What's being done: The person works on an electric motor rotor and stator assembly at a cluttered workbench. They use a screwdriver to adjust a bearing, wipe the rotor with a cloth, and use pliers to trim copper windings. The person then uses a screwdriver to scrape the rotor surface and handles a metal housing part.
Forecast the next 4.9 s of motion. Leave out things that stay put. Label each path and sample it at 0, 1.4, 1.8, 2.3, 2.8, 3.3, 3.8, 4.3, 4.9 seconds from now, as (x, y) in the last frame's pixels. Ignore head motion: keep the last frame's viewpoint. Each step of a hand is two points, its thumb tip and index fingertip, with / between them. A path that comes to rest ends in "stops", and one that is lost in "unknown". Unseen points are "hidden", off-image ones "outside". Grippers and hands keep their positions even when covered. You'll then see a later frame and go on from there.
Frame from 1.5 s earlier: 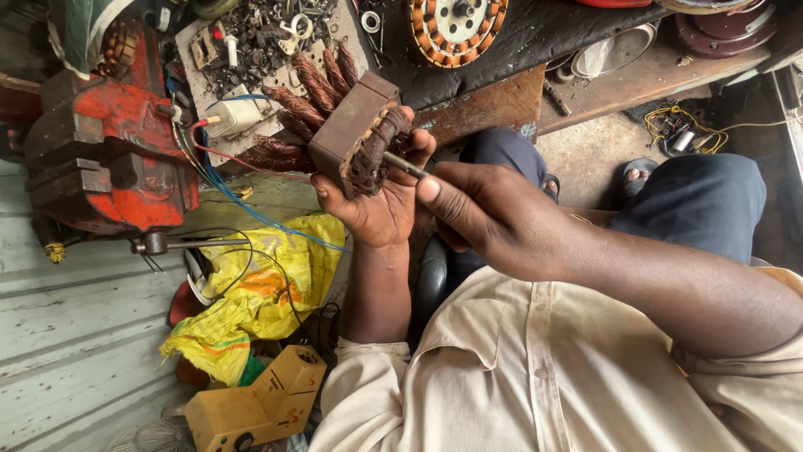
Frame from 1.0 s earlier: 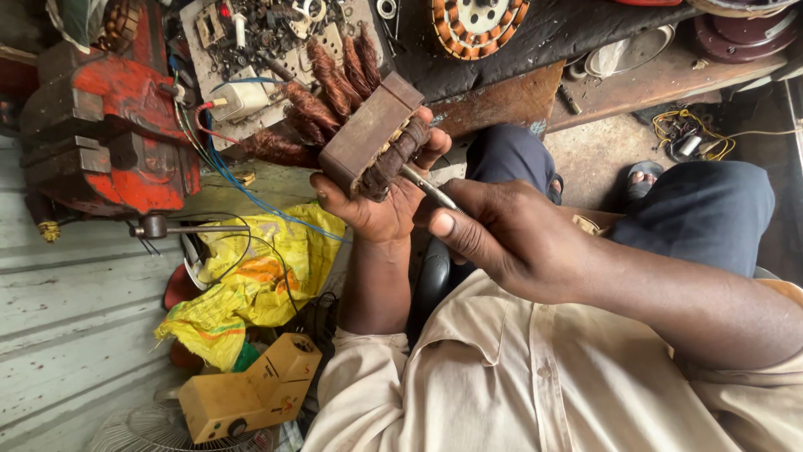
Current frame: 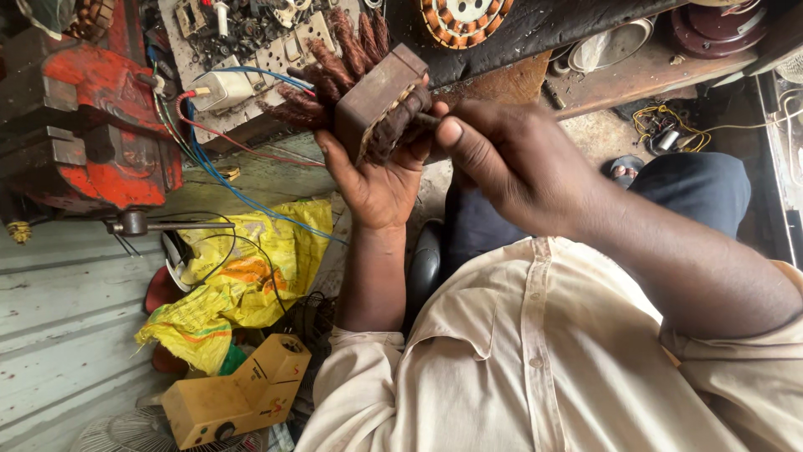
square motor stator with copper windings: (376, 100) (353, 94) (375, 105) (365, 97) (381, 101) (380, 92) (382, 101) (399, 104) (418, 113)
motor rotor with steel shaft: (424, 119) (422, 123) (429, 141) (422, 136) (435, 132) (439, 107) (447, 108) (460, 113) (477, 127)
left hand: (312, 141)/(381, 81) (296, 142)/(369, 80) (313, 141)/(383, 89) (307, 142)/(367, 84) (317, 139)/(371, 82) (328, 136)/(391, 77) (337, 147)/(395, 86) (342, 146)/(400, 82) (366, 150)/(397, 92)
right hand: (444, 135)/(453, 154) (427, 204)/(420, 167) (403, 202)/(396, 144) (422, 224)/(403, 171) (440, 170)/(408, 125) (428, 130)/(432, 107) (422, 140)/(423, 117) (431, 137)/(433, 116) (521, 139)/(495, 144)

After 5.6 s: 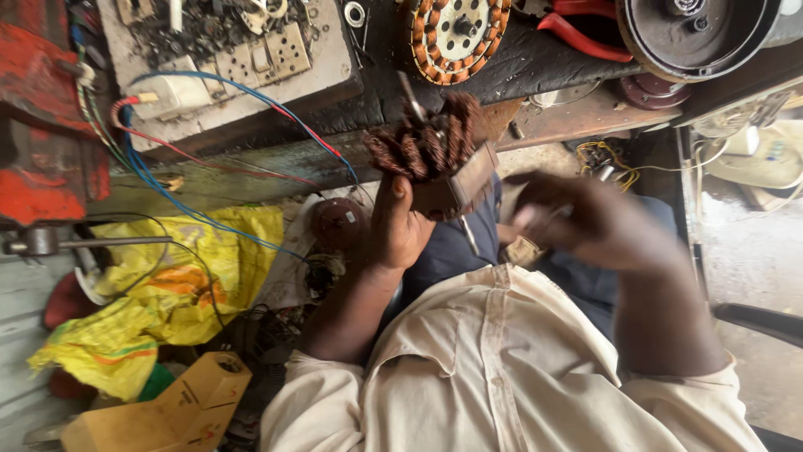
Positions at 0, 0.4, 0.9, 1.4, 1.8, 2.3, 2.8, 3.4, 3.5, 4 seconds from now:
square motor stator with copper windings: (445, 169) (471, 205) (501, 224) (410, 189) (400, 152) (428, 128) (556, 86) (547, 39) (542, 36) (561, 46)
motor rotor with steel shaft: (417, 110) (465, 166) hidden hidden hidden hidden hidden hidden hidden hidden
red-handled cutting pliers: (567, 23) (567, 23) (567, 23) (527, 20) (526, 19) (603, 121) (574, 248) (578, 239) (585, 240) (608, 227)
left hand: (398, 182)/(424, 134) (435, 204)/(455, 149) (478, 227)/(491, 183) (368, 187)/(412, 157) (356, 160)/(402, 136) (385, 135)/(438, 115) (524, 63)/(554, 85) (537, 8)/(545, 37) (534, 3)/(538, 35) (574, 14)/(506, 35)
right hand: (526, 215)/(511, 186) (460, 130)/(457, 120) unknown

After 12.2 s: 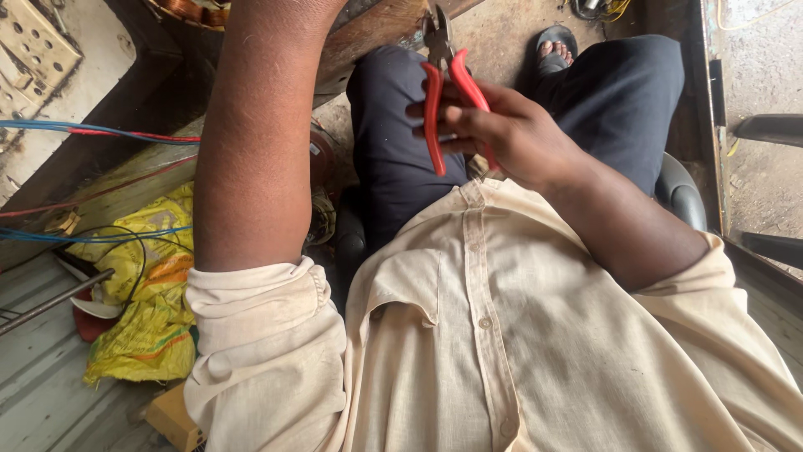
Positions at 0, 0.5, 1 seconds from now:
red-handled cutting pliers: (445, 83) (549, 37) (543, 99)
right hand: (454, 112)/(430, 84) (531, 84)/(517, 61) (533, 131)/(526, 112)

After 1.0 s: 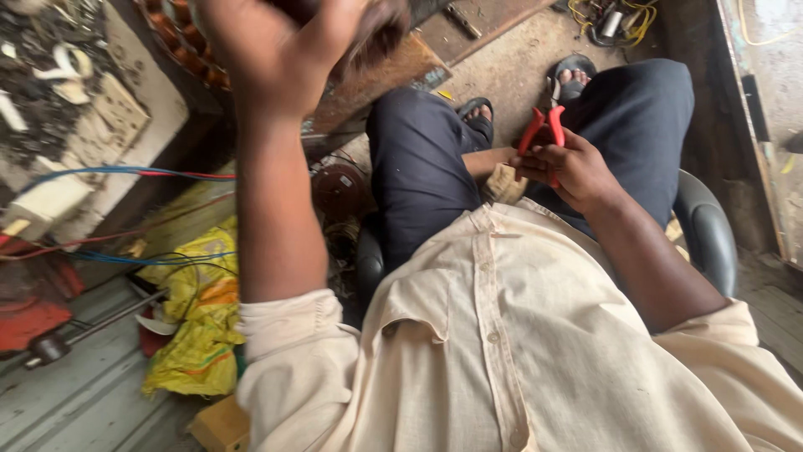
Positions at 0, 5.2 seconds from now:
red-handled cutting pliers: (550, 122) (293, 141)
right hand: (542, 151)/(534, 134) (414, 138)/(399, 91)

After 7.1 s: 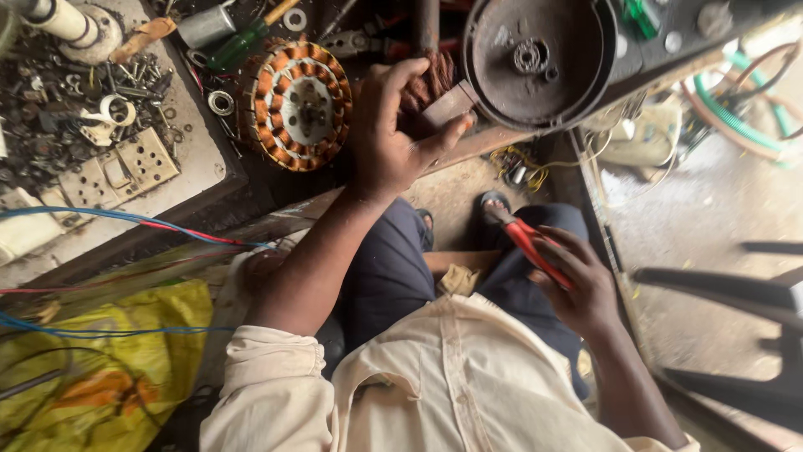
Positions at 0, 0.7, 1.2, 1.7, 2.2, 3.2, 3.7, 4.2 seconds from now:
square motor stator with copper windings: (437, 98) (427, 91) (429, 90) (429, 92) (444, 81) (449, 103) (450, 105) (445, 100)
motor rotor with steel shaft: hidden outside outside outside outside (477, 194) (539, 218) (482, 152)
red-handled cutting pliers: (524, 236) outside outside outside outside hidden hidden hidden
left hand: (472, 123)/(425, 60) (457, 124)/(406, 57) (460, 116)/(411, 49) (459, 120)/(406, 50) (469, 104)/(421, 43) (447, 89)/(422, 48) (444, 84)/(420, 49) (441, 81)/(417, 48)
right hand: (536, 275)/(543, 242) outside outside outside outside (459, 219)/(458, 126) (515, 243)/(534, 196) (462, 176)/(486, 148)

